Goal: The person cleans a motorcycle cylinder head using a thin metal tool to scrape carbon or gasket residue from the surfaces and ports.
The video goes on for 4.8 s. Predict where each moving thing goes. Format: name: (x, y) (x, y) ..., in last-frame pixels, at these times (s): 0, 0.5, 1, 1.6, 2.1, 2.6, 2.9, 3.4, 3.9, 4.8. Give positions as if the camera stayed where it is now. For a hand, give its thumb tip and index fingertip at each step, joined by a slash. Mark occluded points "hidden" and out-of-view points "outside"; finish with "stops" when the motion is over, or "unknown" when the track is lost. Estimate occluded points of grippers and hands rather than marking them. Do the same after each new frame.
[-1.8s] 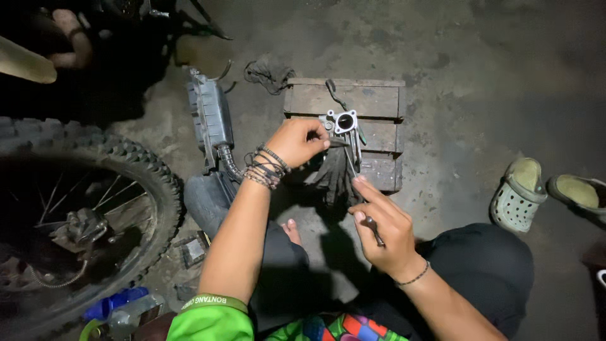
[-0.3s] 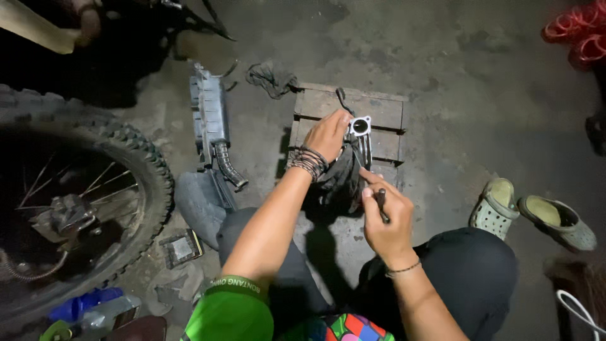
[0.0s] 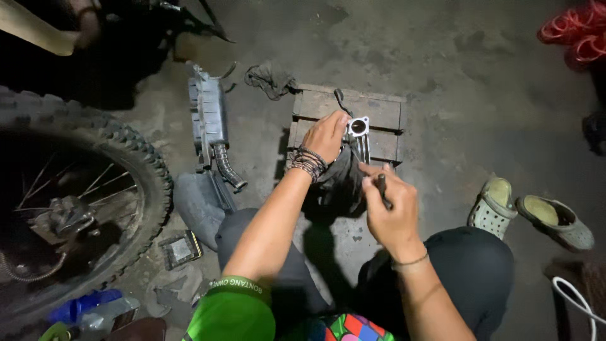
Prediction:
thin metal scraping tool: (375, 179) (374, 190) (372, 212) (362, 229) (373, 220) (368, 215) (369, 216) (406, 230) (401, 215) (361, 191)
dark gray cleaning rag: (340, 182) (342, 191) (330, 208) (330, 208) (330, 208) (349, 205) (356, 209) (439, 238) (401, 184) (362, 163)
left hand: (344, 115)/(349, 120) (344, 115)/(349, 121) (344, 115)/(350, 120) (316, 146)/(302, 159) (314, 229)/(314, 223) (319, 228)/(320, 220) (330, 233)/(329, 228) (374, 223)/(381, 217) (337, 164)/(347, 150) (332, 146)/(336, 131)
right hand: (368, 176)/(367, 203) (370, 195)/(368, 216) (376, 223)/(373, 239) (363, 236)/(358, 246) (371, 221)/(360, 229) (368, 214)/(355, 223) (367, 213)/(356, 222) (401, 233)/(388, 234) (409, 229)/(390, 231) (355, 194)/(345, 199)

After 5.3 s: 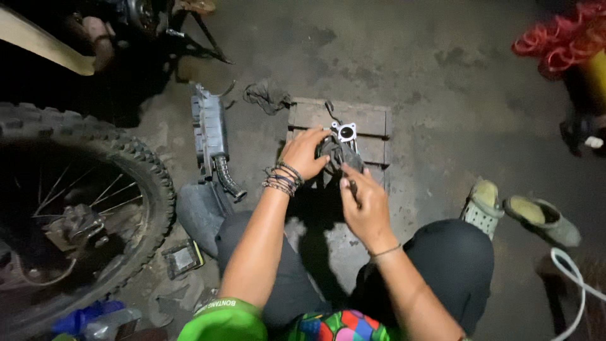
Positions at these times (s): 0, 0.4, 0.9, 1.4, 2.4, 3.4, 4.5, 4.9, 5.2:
thin metal scraping tool: (348, 178) (349, 162) (352, 192) (389, 208) (384, 210) (423, 160) (415, 162) stops
dark gray cleaning rag: (342, 157) (336, 155) (337, 182) (352, 197) (348, 178) (384, 183) stops
left hand: (328, 158)/(330, 132) (331, 167)/(328, 130) (330, 161)/(330, 129) (324, 162)/(329, 131) (333, 163)/(336, 132) (351, 183)/(339, 126) (361, 148)/(331, 123) (356, 144)/(330, 123) (354, 147)/(323, 127)
right hand: (342, 176)/(338, 185) (344, 160)/(351, 186) (349, 197)/(349, 220) (390, 210)/(391, 233) (384, 218)/(390, 242) (432, 154)/(408, 156) (425, 165)/(406, 166) (421, 166)/(403, 165) (411, 171)/(410, 152)

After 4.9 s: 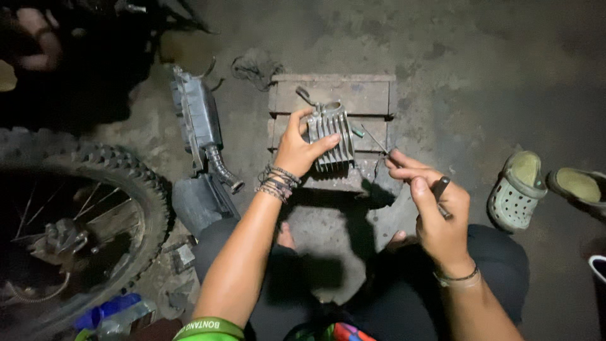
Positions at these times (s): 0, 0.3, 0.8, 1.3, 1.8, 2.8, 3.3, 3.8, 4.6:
finned metal engine cylinder: (329, 138) (329, 137) (329, 136) (315, 133) (319, 126) (292, 122) (297, 125) (312, 134) (315, 125)
thin metal scraping tool: (405, 170) (413, 162) (414, 158) (415, 155) (425, 155) (382, 169) (330, 191) (333, 196) (328, 182)
left hand: (340, 140)/(312, 111) (339, 142)/(304, 117) (343, 135)/(306, 109) (322, 163)/(322, 120) (350, 148)/(319, 102) (287, 89)/(289, 77) (284, 91)/(295, 85) (292, 102)/(310, 96) (302, 89)/(322, 89)
right hand: (416, 179)/(394, 174) (407, 180)/(405, 154) (411, 161)/(402, 149) (413, 152)/(403, 142) (431, 152)/(412, 145) (388, 177)/(370, 166) (365, 225)/(320, 209) (358, 234)/(351, 244) (351, 213)/(351, 216)

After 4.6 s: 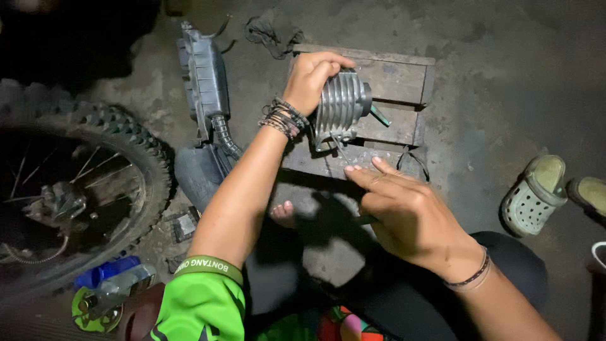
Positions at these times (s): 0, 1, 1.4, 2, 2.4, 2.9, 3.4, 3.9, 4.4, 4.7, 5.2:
thin metal scraping tool: (353, 179) (349, 167) (352, 169) (350, 169) (350, 167) (350, 168) (349, 165) (347, 164) (349, 163) (348, 168) (350, 170)
right hand: (375, 215)/(376, 220) (370, 209)/(359, 213) (373, 211)/(361, 213) (376, 210)/(359, 209) (374, 208)/(359, 206) (375, 211)/(357, 208) (373, 209)/(357, 205) (368, 207)/(355, 209) (369, 206)/(353, 203) (370, 209)/(353, 210) (366, 201)/(354, 204)

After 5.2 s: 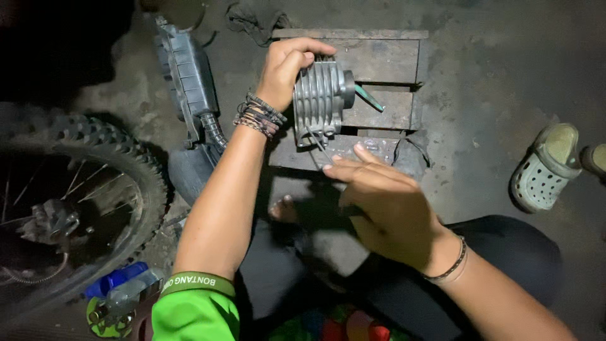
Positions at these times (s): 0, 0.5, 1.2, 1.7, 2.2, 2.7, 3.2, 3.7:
left hand: (310, 58)/(333, 54) (310, 55)/(332, 52) (312, 55)/(335, 53) (317, 50)/(340, 52) (313, 50)/(338, 50) (316, 50)/(340, 54) (321, 50)/(342, 53) (314, 49)/(338, 50)

